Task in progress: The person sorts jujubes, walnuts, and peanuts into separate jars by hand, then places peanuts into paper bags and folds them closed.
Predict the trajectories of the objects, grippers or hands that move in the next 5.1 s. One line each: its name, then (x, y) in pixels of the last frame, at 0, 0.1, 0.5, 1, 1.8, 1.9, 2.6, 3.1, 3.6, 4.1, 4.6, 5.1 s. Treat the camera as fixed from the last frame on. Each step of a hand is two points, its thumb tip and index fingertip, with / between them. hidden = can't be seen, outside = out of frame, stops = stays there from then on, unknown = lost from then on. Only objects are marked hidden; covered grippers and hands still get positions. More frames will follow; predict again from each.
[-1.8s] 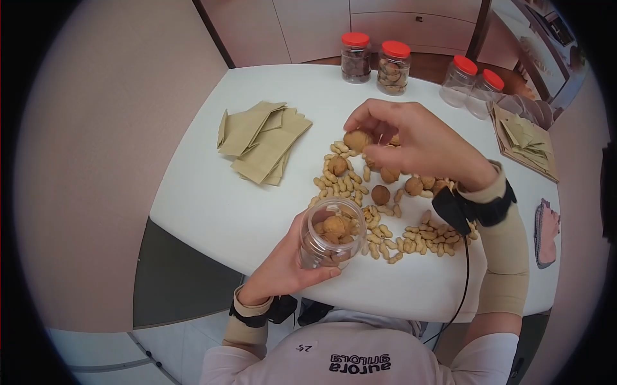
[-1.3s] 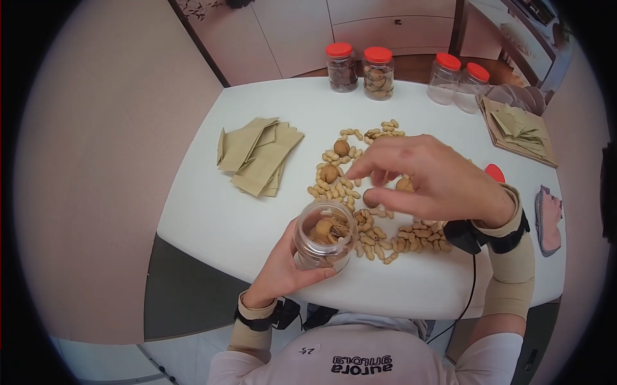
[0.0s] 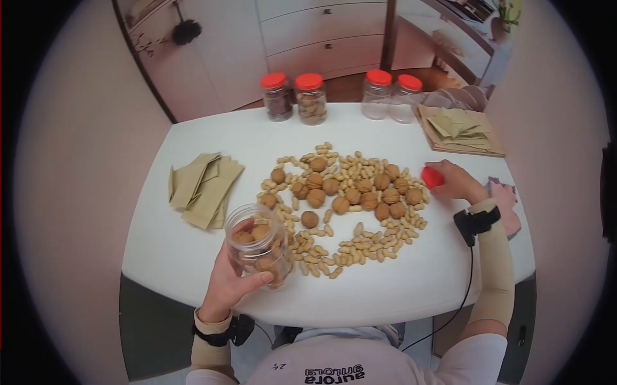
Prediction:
clear plastic jar: (259, 246) (263, 247) (274, 247) (309, 250) (327, 229) (325, 224) (322, 200) (318, 180) (345, 100) stops
red jar lid: (432, 177) (431, 177) (431, 174) (318, 235) (338, 214) (334, 212) (341, 189) (330, 159) (347, 77) (342, 82) stops
left hand: (272, 277)/(253, 221) (276, 276)/(255, 220) (281, 278)/(262, 222) (309, 287)/(304, 218) (326, 271)/(327, 203) (323, 266)/(323, 198) (317, 232)/(299, 167) (317, 209)/(298, 147) (282, 189)/(267, 166) (290, 197)/(278, 169) (290, 204)/(276, 172) (294, 196)/(278, 149)
right hand: (435, 192)/(428, 165) (435, 193)/(429, 166) (429, 188)/(429, 163) (336, 263)/(300, 213) (345, 253)/(328, 178) (348, 259)/(320, 190) (317, 194)/(343, 174) (322, 183)/(313, 142) (340, 89)/(347, 65) (350, 74)/(355, 56) (368, 83)/(373, 71) (375, 85)/(385, 69)

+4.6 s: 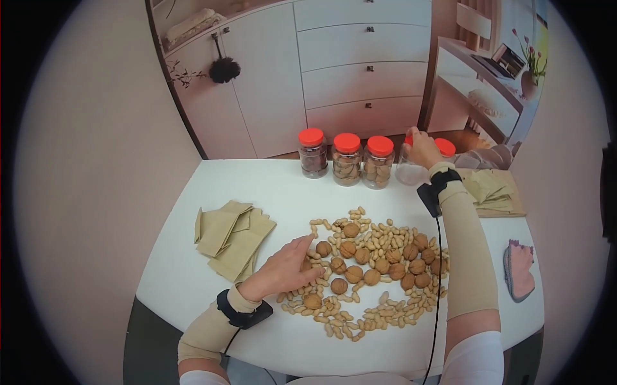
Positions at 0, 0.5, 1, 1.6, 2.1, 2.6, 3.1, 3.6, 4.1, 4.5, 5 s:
clear plastic jar: (411, 166) (419, 179) (360, 292) (336, 326) (328, 335) (327, 332) (338, 328) (336, 327) (340, 327) stops
red jar lid: (412, 141) (419, 147) (388, 278) (447, 241) (456, 240) (463, 239) stops
brown walnut: (422, 280) (422, 280) (422, 280) (422, 280) (422, 280) (422, 280) (412, 288) (398, 297) (381, 307) hidden hidden
left hand: (323, 272)/(310, 237) (329, 269)/(318, 222) (371, 314)/(361, 244) (343, 360)/(352, 296) (336, 362)/(333, 305) (338, 356)/(327, 303) (350, 351)/(338, 298) (345, 352)/(332, 297) (351, 352)/(336, 298) stops
right hand: (404, 147)/(409, 134) (414, 155)/(424, 137) (379, 300)/(378, 255) (439, 254)/(445, 225) (447, 261)/(447, 245) (442, 266)/(440, 255) (390, 318)/(384, 304) (422, 284)/(426, 276) (387, 315)/(380, 297) (429, 263)/(426, 253) (434, 259)/(432, 252)

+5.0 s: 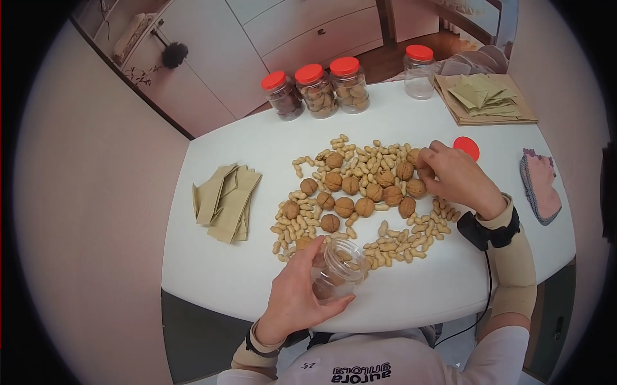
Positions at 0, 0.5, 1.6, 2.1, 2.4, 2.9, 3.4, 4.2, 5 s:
clear plastic jar: (337, 269) (337, 271) (337, 271) (336, 270) (336, 270) (332, 276) (325, 275) (321, 277) (330, 277)
brown walnut: (426, 171) (347, 259) hidden hidden hidden hidden hidden hidden hidden
brown walnut: (415, 188) (415, 188) (342, 244) (404, 244) (401, 248) (337, 262) (330, 266) hidden hidden
left hand: (350, 298)/(319, 237) (351, 297)/(321, 237) (349, 298)/(319, 237) (344, 298)/(316, 237) (347, 297)/(317, 237) (345, 303)/(314, 242) (340, 305)/(306, 240) (332, 306)/(300, 241) (341, 306)/(314, 244)
right hand: (431, 174)/(427, 167) (370, 259)/(360, 245) (371, 246)/(354, 227) (392, 223)/(383, 216) (414, 255)/(404, 237) (369, 276)/(340, 248) (383, 243)/(357, 226) (420, 173)/(408, 154) (423, 182)/(400, 167)

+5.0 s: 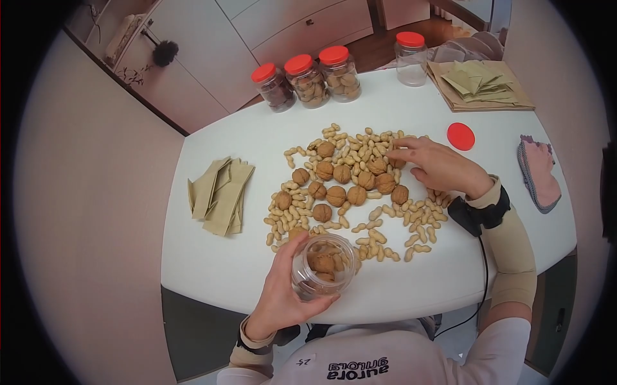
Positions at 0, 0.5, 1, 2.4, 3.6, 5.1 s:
clear plastic jar: (322, 268) (323, 268) (326, 269) (323, 271) (300, 271) (295, 275)
brown walnut: (385, 183) (385, 183) hidden (323, 259) hidden hidden
left hand: (334, 297)/(305, 234) (334, 296)/(303, 232) (334, 299)/(304, 232) (338, 298)/(308, 233) (314, 301)/(281, 238) (310, 307)/(279, 242)
right hand: (416, 169)/(392, 154) (399, 176)/(383, 159) (376, 215)/(348, 199) (355, 266)/(329, 245) (381, 172)/(370, 159) (370, 185)/(361, 175)

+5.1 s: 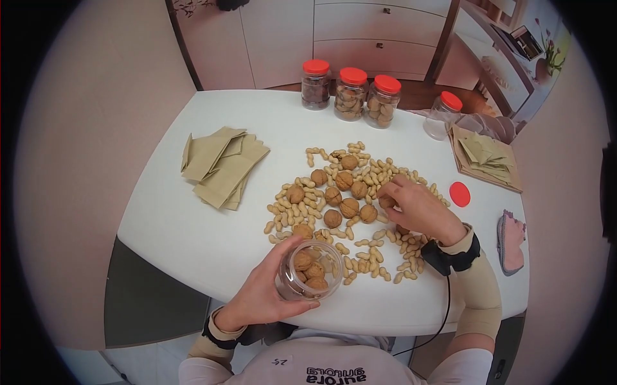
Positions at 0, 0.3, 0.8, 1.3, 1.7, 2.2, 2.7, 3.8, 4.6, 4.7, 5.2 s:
clear plastic jar: (308, 271) (310, 272) (310, 274) (306, 271) hidden hidden hidden (274, 264) hidden hidden hidden
brown walnut: (387, 200) (363, 220) (324, 274) (321, 271) hidden hidden hidden (289, 262) hidden hidden hidden
brown walnut: hidden hidden hidden (404, 226) (402, 225) hidden hidden (388, 214) stops
brown walnut: (349, 208) (349, 208) (349, 208) (349, 208) (349, 208) (348, 208) (367, 209) hidden hidden hidden hidden
right hand: (390, 208)/(383, 197) (374, 231)/(360, 208) (372, 217)/(365, 203) (409, 234)/(402, 218) (405, 232)/(402, 221) (371, 221)/(350, 206) (374, 210)/(363, 202) (361, 177)/(352, 169) (347, 202)/(332, 194) (347, 203)/(332, 193) (370, 195)/(366, 182)

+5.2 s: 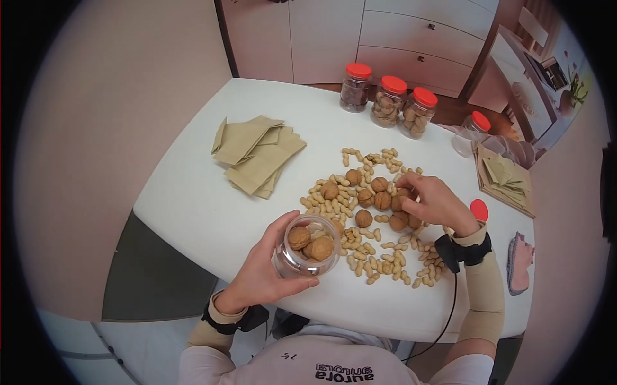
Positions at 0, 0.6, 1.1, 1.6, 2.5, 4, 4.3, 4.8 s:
clear plastic jar: hidden (345, 247) (374, 250) (406, 248) (413, 233) (411, 236) (415, 215) (415, 202)
red jar lid: (479, 210) (481, 214) (478, 210) (455, 218) (445, 226) (457, 220) (440, 202) (436, 190)
right hand: (404, 200)/(400, 188) (474, 223)/(474, 201) (477, 219)/(476, 199) (454, 239)/(449, 189) (434, 257)/(442, 208) (446, 249)/(433, 189) (428, 216)/(437, 184) (440, 213)/(438, 177)

